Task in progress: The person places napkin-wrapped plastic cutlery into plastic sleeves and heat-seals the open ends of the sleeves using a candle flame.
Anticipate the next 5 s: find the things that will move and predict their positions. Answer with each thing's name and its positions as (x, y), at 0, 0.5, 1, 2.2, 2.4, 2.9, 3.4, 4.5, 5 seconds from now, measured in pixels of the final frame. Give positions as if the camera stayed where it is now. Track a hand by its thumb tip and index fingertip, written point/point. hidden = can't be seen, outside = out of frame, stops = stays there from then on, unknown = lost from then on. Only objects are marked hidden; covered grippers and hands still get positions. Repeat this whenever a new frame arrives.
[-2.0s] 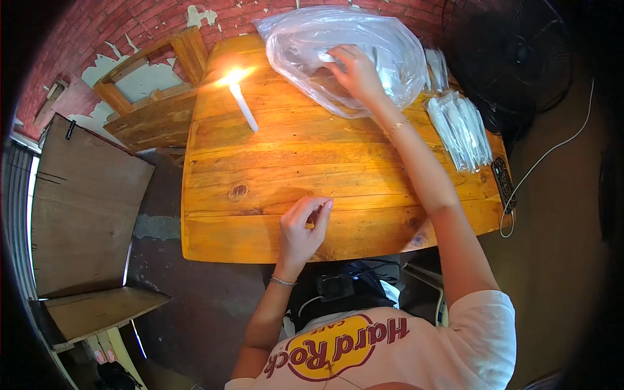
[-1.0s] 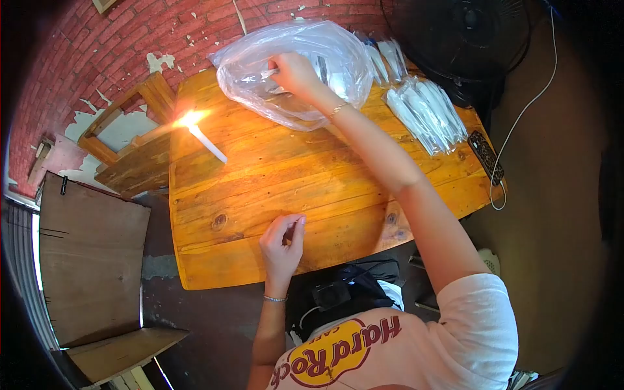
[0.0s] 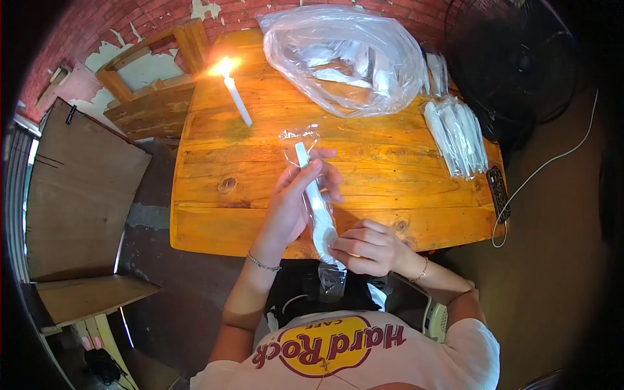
napkin-wrapped cutlery in clear sleeve: (320, 213) (334, 243) (324, 225) (321, 227) (322, 230) (324, 224) (324, 224) (330, 230) (330, 225)
left hand: (309, 164)/(332, 153) (314, 194)/(304, 169) (337, 225)/(344, 232) (323, 209)/(327, 192) (320, 201)/(315, 188) (311, 197)/(304, 187) (313, 195)/(312, 183) (328, 211)/(325, 202) (328, 202)/(324, 185)
right hand: (342, 257)/(340, 252) (344, 288)/(338, 269) (328, 172)/(326, 164) (371, 187)/(379, 171) (340, 209)/(347, 188) (337, 194)/(338, 186) (338, 190)/(335, 182) (351, 198)/(347, 192) (345, 194)/(351, 169)

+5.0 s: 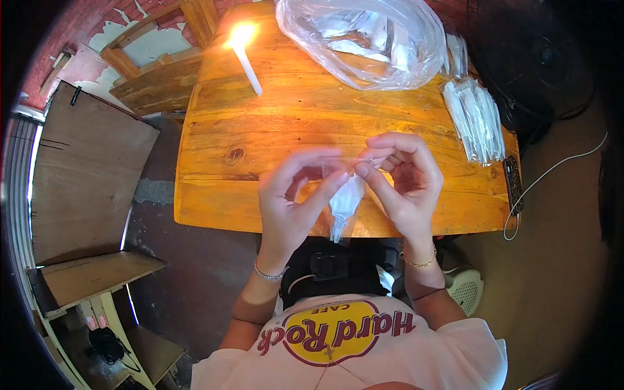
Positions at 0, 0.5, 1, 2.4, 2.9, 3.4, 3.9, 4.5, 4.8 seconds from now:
napkin-wrapped cutlery in clear sleeve: (344, 201) (324, 188) (314, 194) (286, 166) (292, 167) (290, 155) (273, 118) (273, 97) (273, 96)
left hand: (344, 175)/(339, 156) (312, 158)/(310, 150) (304, 166)/(303, 162) (260, 129)/(261, 116) (276, 151)/(274, 133) (274, 138)/(271, 120) (262, 100)/(261, 88) (262, 89)/(257, 68) (268, 88)/(260, 67)
right hand: (363, 168)/(370, 140) (341, 150)/(343, 137) (346, 145)/(343, 137) (297, 140)/(300, 141) (304, 145)/(306, 145) (304, 133)/(295, 119) (286, 94)/(279, 83) (283, 70)/(277, 59) (281, 66)/(275, 56)

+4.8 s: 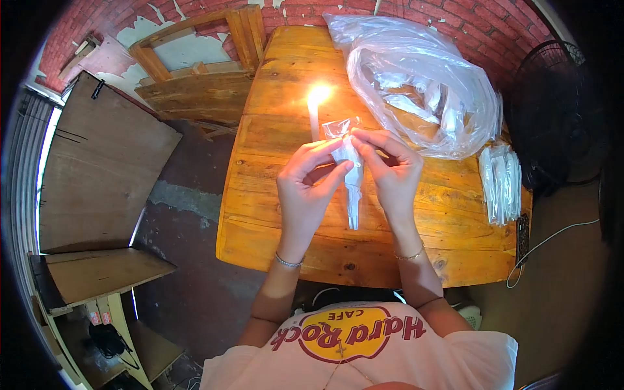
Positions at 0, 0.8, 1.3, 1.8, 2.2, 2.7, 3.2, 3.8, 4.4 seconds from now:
napkin-wrapped cutlery in clear sleeve: (352, 175) (360, 221) (361, 232) (352, 223) (357, 217) (348, 193) (347, 174) (344, 166) (337, 161)
left hand: (348, 165)/(343, 141) (349, 192)/(345, 190) (353, 208)/(352, 207) (340, 196)/(338, 197) (344, 200)/(348, 193) (333, 163)/(341, 161) (334, 137)/(339, 134) (331, 128)/(338, 128) (322, 123)/(328, 121)
right hand: (363, 143)/(358, 131) (375, 189)/(369, 181) (379, 214)/(382, 202) (369, 210)/(368, 201) (376, 196)/(374, 190) (359, 158)/(351, 159) (357, 132)/(349, 136) (354, 125)/(347, 127) (347, 117)/(339, 122)

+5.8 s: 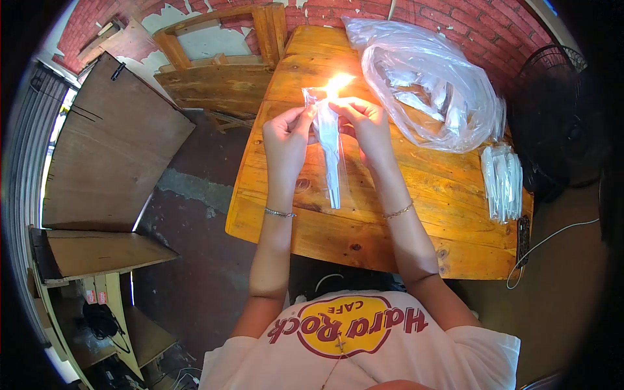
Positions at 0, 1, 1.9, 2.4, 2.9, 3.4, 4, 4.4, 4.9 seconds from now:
napkin-wrapped cutlery in clear sleeve: (329, 144) (332, 141) (353, 140) (378, 149) (413, 189) (428, 194) (397, 223) (402, 236) (405, 238)
left hand: (310, 107)/(319, 107) (314, 105)/(321, 104) (340, 103)/(347, 105) (368, 109)/(372, 112) (407, 148)/(409, 143) (435, 193)/(433, 177) (401, 235)/(397, 227) (392, 249)/(395, 234) (394, 251)/(395, 241)
right hand: (333, 103)/(330, 106) (337, 99)/(330, 103) (362, 99)/(355, 103) (390, 107)/(383, 112) (431, 148)/(427, 143) (449, 165)/(445, 160) (431, 215)/(438, 204) (442, 207)/(446, 202) (448, 201)/(449, 198)

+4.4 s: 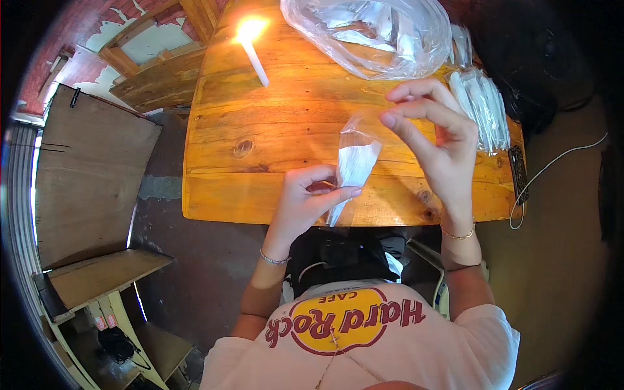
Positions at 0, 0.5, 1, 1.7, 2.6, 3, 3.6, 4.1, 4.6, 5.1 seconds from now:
napkin-wrapped cutlery in clear sleeve: (352, 174) (357, 176) (354, 174) (349, 176) (384, 168) (383, 163) (497, 106) (495, 107) (504, 111) hidden
left hand: (351, 195)/(352, 176) (353, 197)/(352, 185) (352, 198)/(352, 183) (355, 191)/(352, 178) (382, 154)/(380, 142) (369, 144)/(367, 141) (366, 169)/(367, 156) (363, 177)/(363, 169) (357, 175)/(358, 172) (356, 177)/(357, 175)
right hand: (388, 121)/(392, 114) (395, 113)/(396, 109) (392, 108)/(393, 105) (378, 171)/(378, 159) (396, 152)/(397, 145) (380, 174)/(380, 155) (497, 102)/(503, 95) (504, 96)/(505, 84) (447, 65)/(445, 55) (483, 97)/(490, 93)

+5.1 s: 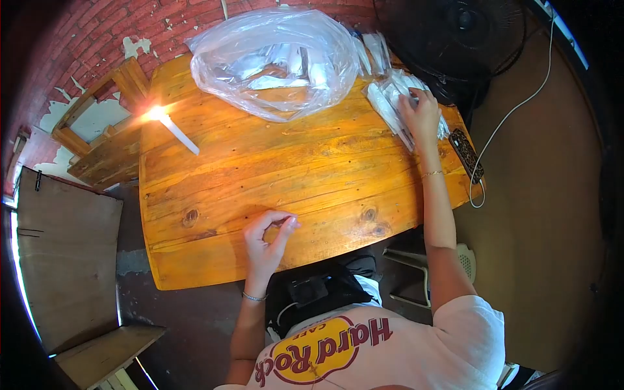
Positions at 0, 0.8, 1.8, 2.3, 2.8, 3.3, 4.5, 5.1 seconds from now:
napkin-wrapped cutlery in clear sleeve: (277, 83) (277, 83) (263, 65) (281, 158) (270, 222) (256, 239) (271, 235) (273, 230)
left hand: (291, 220)/(293, 218) (292, 219)/(294, 219) (293, 217)/(294, 218) (293, 210)/(276, 187) (286, 234)/(272, 207) (242, 217)/(228, 213) (259, 226)/(249, 217) (248, 224)/(245, 216)
right hand: (404, 98)/(411, 91) (422, 80)/(420, 72) (267, 73)/(271, 69) (282, 173)/(276, 158) (265, 195)/(262, 189) (251, 199)/(246, 188) (299, 160)/(318, 136) (279, 199)/(268, 189)

